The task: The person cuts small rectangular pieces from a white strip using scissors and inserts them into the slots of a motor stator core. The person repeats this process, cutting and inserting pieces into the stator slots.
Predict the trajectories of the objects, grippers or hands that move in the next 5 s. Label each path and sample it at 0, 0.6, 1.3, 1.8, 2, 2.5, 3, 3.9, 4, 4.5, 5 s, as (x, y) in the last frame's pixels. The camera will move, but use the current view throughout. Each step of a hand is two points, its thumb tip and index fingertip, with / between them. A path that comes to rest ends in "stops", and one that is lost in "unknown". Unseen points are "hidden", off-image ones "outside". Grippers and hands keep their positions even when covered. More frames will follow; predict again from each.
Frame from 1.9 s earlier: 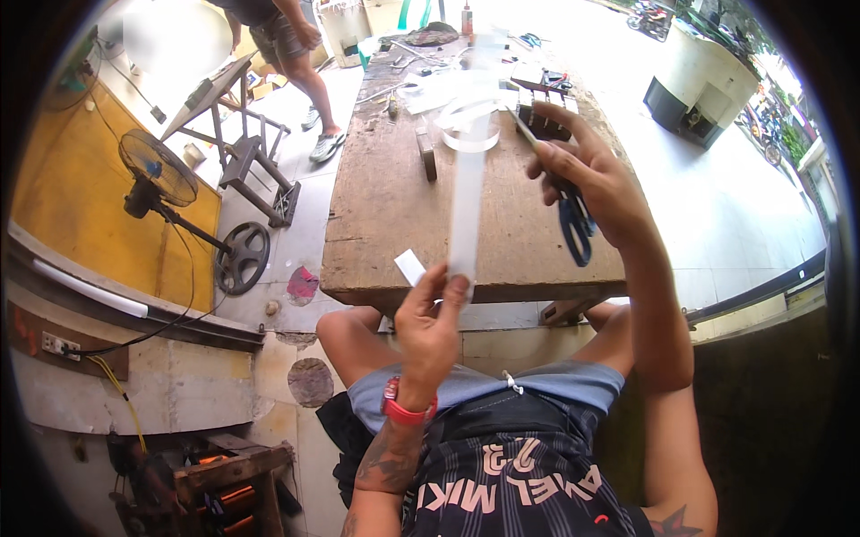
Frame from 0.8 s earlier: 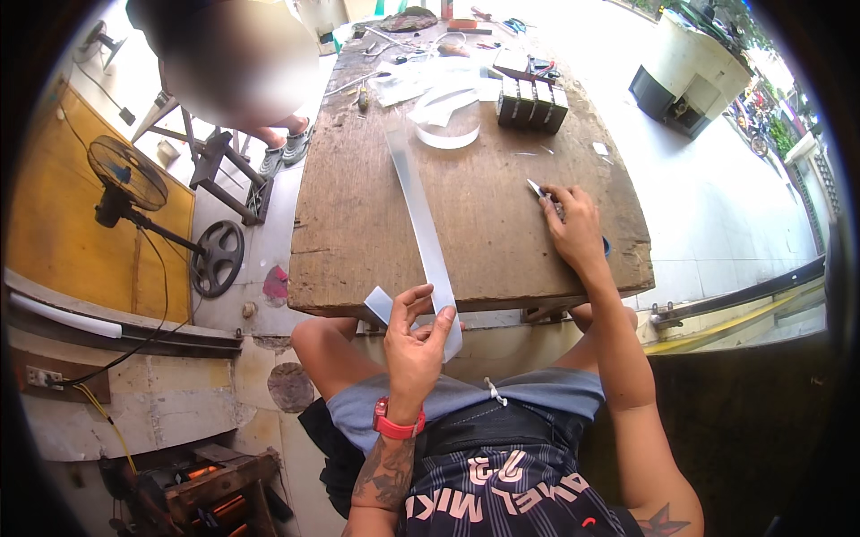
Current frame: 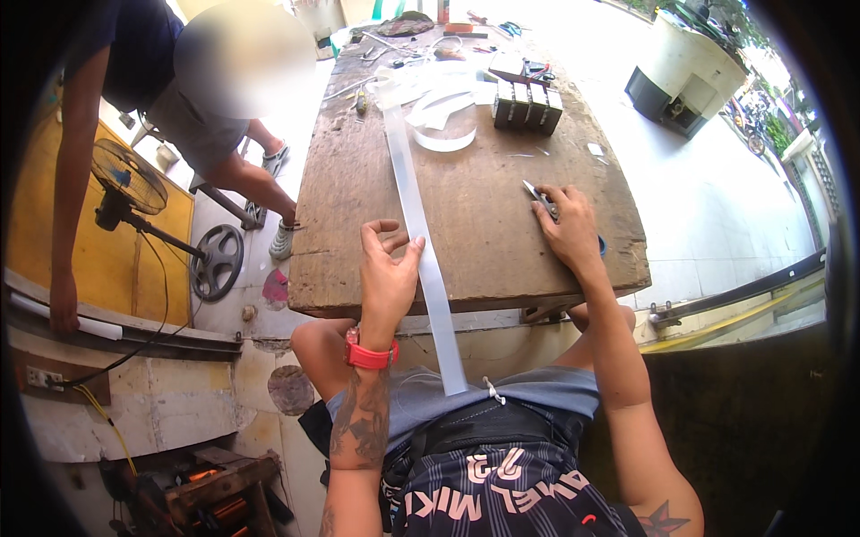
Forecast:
long translucent white strip: (421, 242) (416, 223) (414, 206) (447, 276) (415, 243) (425, 269) (414, 231) (409, 202) (410, 205) (411, 222) (408, 250)
blue-handled scissors: (554, 212) (555, 213) (565, 230) (565, 230) (565, 230) (561, 228) (561, 227) (562, 232) (555, 236) (485, 251) (471, 311)
left hand: (419, 238)/(393, 225) (412, 214)/(387, 206) (413, 187)/(387, 183) (419, 300)/(435, 288) (425, 265)/(426, 236) (430, 256)/(425, 234) (410, 203)/(390, 198) (406, 172)/(379, 170) (407, 172)/(380, 169) (408, 191)/(389, 184) (365, 201)/(377, 180)
right hand: (537, 205)/(541, 190) (536, 205)/(541, 191) (456, 240)/(467, 213) (525, 252)/(514, 228) (612, 191)/(615, 171) (568, 233)/(571, 224) (563, 258)/(575, 238) (573, 264)/(579, 232) (554, 268)/(559, 237) (466, 277)/(475, 262) (464, 335)/(448, 319)

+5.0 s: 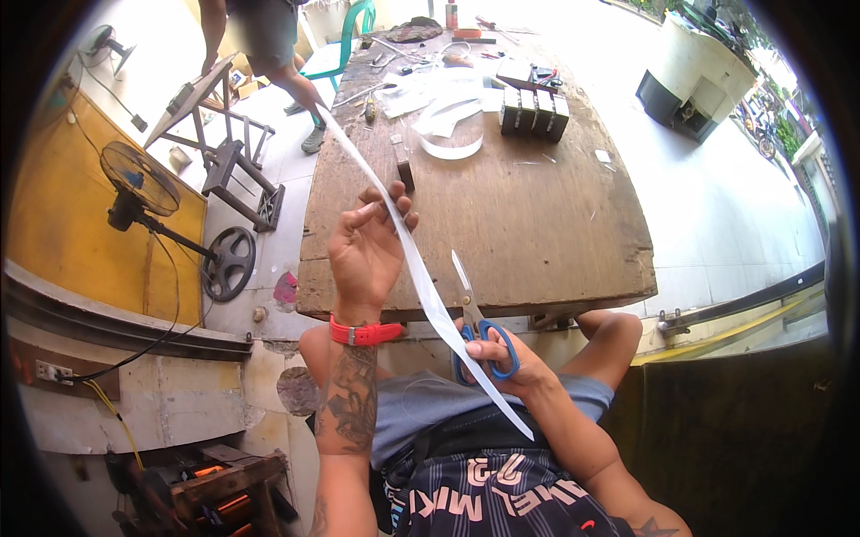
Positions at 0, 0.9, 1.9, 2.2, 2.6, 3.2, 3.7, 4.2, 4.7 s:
long translucent white strip: (413, 258) (411, 269) (413, 277) (421, 284) (429, 286) (436, 295) (438, 293) (440, 301) (445, 308)
blue-handled scissors: (474, 318) (454, 323) (455, 331) (457, 331) (460, 327) stops
left hand: (371, 210)/(383, 189) (409, 263)/(390, 217) (413, 276)/(393, 228) (421, 286)/(401, 240) (431, 292)/(412, 245) (438, 303)/(420, 253) (425, 263)/(403, 211) (426, 264)/(407, 213) (434, 279)/(415, 224)
right hand: (467, 342)/(452, 326) (444, 346)/(444, 322) (440, 351)/(441, 330) (439, 353)/(443, 327) (442, 350)/(446, 324) (444, 346)/(447, 322) stops

